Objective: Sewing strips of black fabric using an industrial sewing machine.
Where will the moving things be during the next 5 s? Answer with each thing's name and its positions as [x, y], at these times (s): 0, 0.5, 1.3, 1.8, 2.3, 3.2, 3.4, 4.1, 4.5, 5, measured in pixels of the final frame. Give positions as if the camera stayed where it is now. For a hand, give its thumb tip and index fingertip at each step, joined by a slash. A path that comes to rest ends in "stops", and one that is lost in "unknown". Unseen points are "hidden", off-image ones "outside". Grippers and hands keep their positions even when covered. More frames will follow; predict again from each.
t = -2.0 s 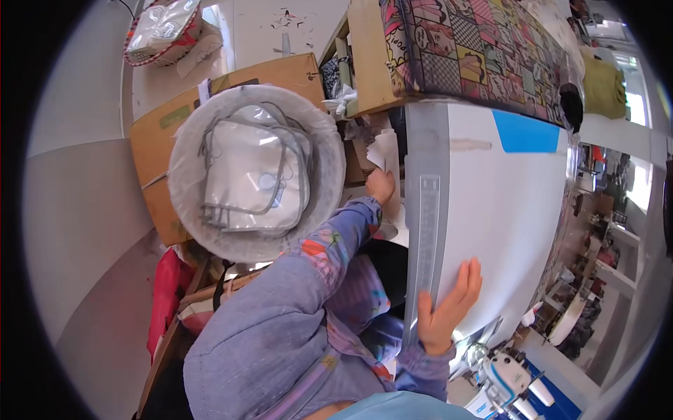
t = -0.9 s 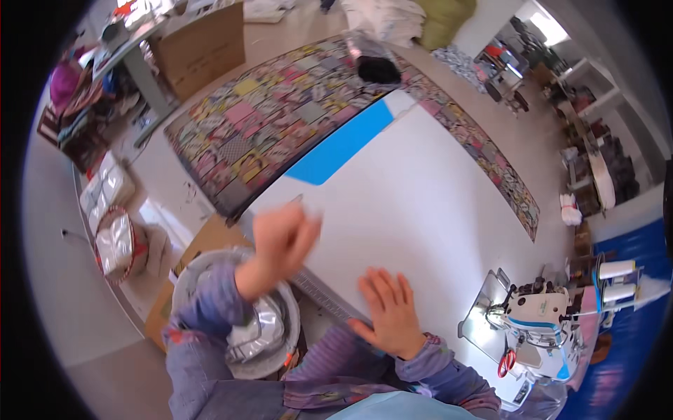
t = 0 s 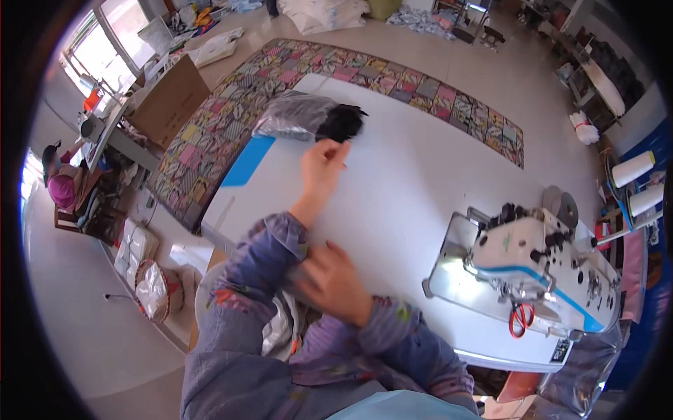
clear plastic bag of black strips: [308, 118] [338, 184] [308, 183] [294, 177] [304, 176] stops
bunch of black fabric strips: hidden hidden [343, 217] [349, 201] [395, 275] [407, 292] stops
left hand: [347, 145]/[342, 156] [267, 155]/[255, 149] [275, 171]/[270, 163] [346, 213]/[340, 203] [373, 235]/[375, 221] [563, 325]/[578, 325] [562, 320]/[577, 319] [564, 317]/[578, 318] [566, 321]/[577, 320] [531, 346]/[544, 346]
right hand: [300, 283]/[299, 261] [396, 216]/[402, 195] [330, 188]/[348, 171] [383, 202]/[383, 198] [436, 286]/[436, 278] [556, 314]/[576, 324] [554, 308]/[570, 315] [560, 309]/[572, 313] [570, 310]/[566, 313] [570, 323]/[564, 314]

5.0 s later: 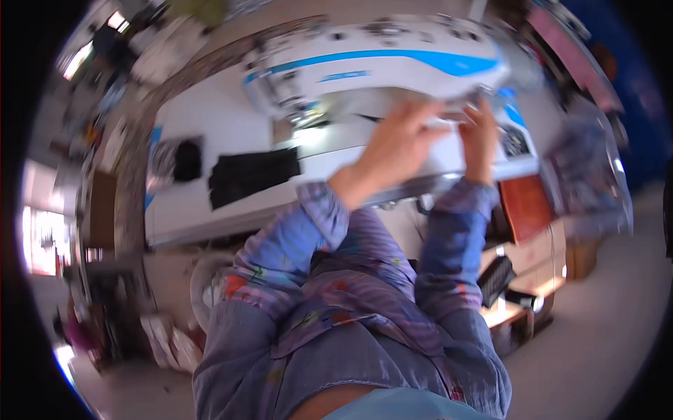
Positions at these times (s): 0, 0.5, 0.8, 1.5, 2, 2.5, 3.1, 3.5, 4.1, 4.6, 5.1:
bunch of black fabric strips: [253, 175] [257, 178] [245, 174] [235, 157] stops
black fabric strip: hidden hidden hidden [262, 139] [229, 142] [227, 142] [229, 139] [230, 137] [227, 129] [233, 119] [233, 119]
black fabric strip: hidden hidden hidden hidden hidden hidden hidden hidden [257, 135] [236, 144] [235, 139]
left hand: [428, 143]/[446, 133] [269, 178]/[268, 162] [268, 158]/[267, 145] [282, 149]/[274, 149] [288, 153]/[297, 146] [287, 151]/[297, 142] [288, 150]/[298, 141] [285, 146]/[296, 136] [280, 139]/[287, 130] [293, 152]/[292, 144] [287, 139]/[281, 137]
right hand: [482, 104]/[473, 104] [339, 166]/[334, 157] [310, 153]/[305, 147] [310, 155]/[314, 149] [315, 153]/[303, 143] [319, 151]/[305, 139] [320, 149]/[306, 137] [321, 150]/[306, 138] [322, 156]/[306, 145] [322, 152]/[308, 144] [319, 162]/[302, 155]

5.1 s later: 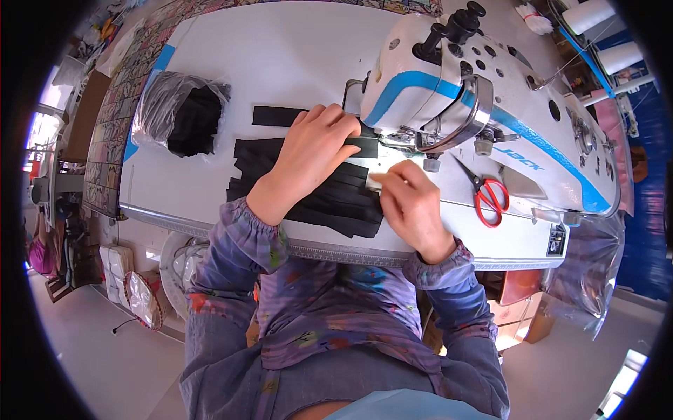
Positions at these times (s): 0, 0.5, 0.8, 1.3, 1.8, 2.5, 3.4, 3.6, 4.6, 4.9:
black fabric strip: [305, 147] [291, 144] [290, 142] [293, 135] [291, 132] [296, 124] stops
black fabric strip: hidden hidden hidden hidden hidden [339, 145] [315, 159] [317, 158] [308, 154] [310, 151]
left hand: [354, 142]/[349, 136] [353, 163]/[367, 156] [354, 164]/[369, 156] [352, 157]/[370, 149] [350, 147]/[365, 141] [351, 157]/[341, 134] [341, 157]/[343, 151] [347, 163]/[353, 156] [355, 164]/[365, 152] [356, 159]/[365, 148]
right hand: [386, 193]/[370, 177] [393, 181]/[381, 159] [395, 180]/[384, 158] [395, 180]/[383, 158] [394, 179]/[381, 158] [393, 178]/[383, 165] [389, 177]/[379, 158] [388, 178]/[379, 156] [392, 173]/[384, 151] [392, 174]/[383, 152]

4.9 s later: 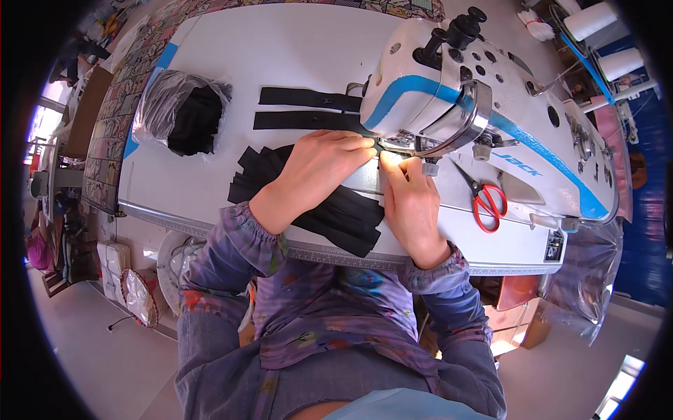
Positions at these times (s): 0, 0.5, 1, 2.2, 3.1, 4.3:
black fabric strip: [310, 152] [295, 146] hidden [309, 103] stops
black fabric strip: hidden hidden [334, 174] [310, 155] [294, 141] [308, 105]
left hand: [356, 162]/[365, 151] [356, 152]/[364, 144] [351, 168]/[348, 158] [353, 165]/[366, 156] [356, 153]/[367, 144] [343, 160]/[362, 155]
right hand: [392, 178]/[383, 155] [395, 181]/[384, 160] [380, 188]/[385, 178] [395, 183]/[381, 158] stops

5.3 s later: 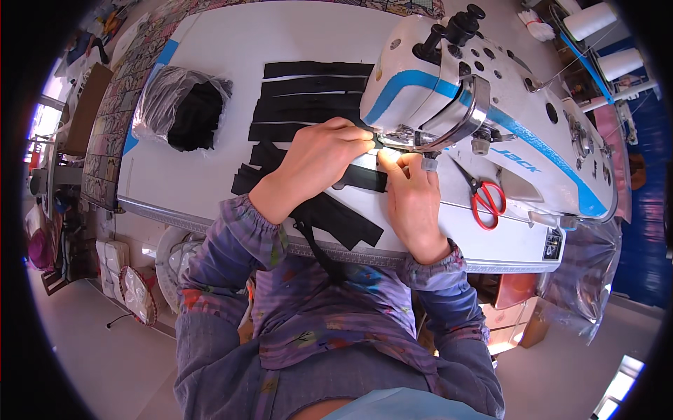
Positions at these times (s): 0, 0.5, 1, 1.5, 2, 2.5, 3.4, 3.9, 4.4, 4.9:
black fabric strip: [292, 132] [294, 119] [305, 106] stops
black fabric strip: [354, 177] [352, 159] [294, 146] [294, 141] [293, 133] [311, 136] hidden hidden hidden hidden
black fabric strip: [316, 249] [316, 249] [316, 249] [316, 249] [316, 249] [316, 249] [299, 178] [341, 140] [337, 149] [338, 148]
left hand: [348, 153]/[364, 144] [348, 149]/[362, 142] [352, 160]/[358, 155] [352, 159]/[362, 154] [351, 149]/[366, 142] [351, 137]/[355, 135] [316, 218]/[312, 210] [338, 136]/[333, 135] [327, 145]/[339, 143] [323, 144]/[340, 143]
right hand: [396, 179]/[382, 154] [395, 190]/[377, 166] [395, 183]/[375, 156] [399, 183]/[380, 155] [399, 181]/[379, 157] [402, 183]/[388, 161] [342, 252]/[355, 211] [398, 210]/[393, 188] [433, 160]/[441, 149] [422, 149]/[429, 142]

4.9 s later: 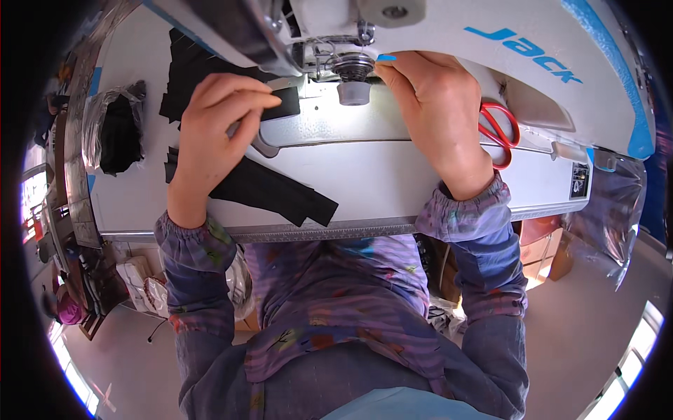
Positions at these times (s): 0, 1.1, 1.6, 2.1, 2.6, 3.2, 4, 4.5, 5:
black fabric strip: [268, 105] [241, 106] [238, 98] [220, 87] [205, 83] stops
black fabric strip: hidden hidden hidden hidden [272, 118] [226, 110] [225, 111] [223, 106] [211, 100]
left hand: [250, 106]/[267, 98] [291, 113]/[304, 96] [292, 104]/[307, 88] [306, 114]/[311, 99] [305, 142]/[298, 131] [271, 108]/[264, 104] [297, 120]/[310, 100] [290, 108]/[306, 92] [279, 97]/[286, 89]
right hand: [380, 73]/[387, 61] [344, 118]/[331, 94] [345, 115]/[332, 95] [363, 123]/[343, 105] [355, 157]/[344, 152] [356, 126]/[344, 98] [348, 126]/[332, 98] [346, 127]/[330, 98] [344, 156]/[327, 113]

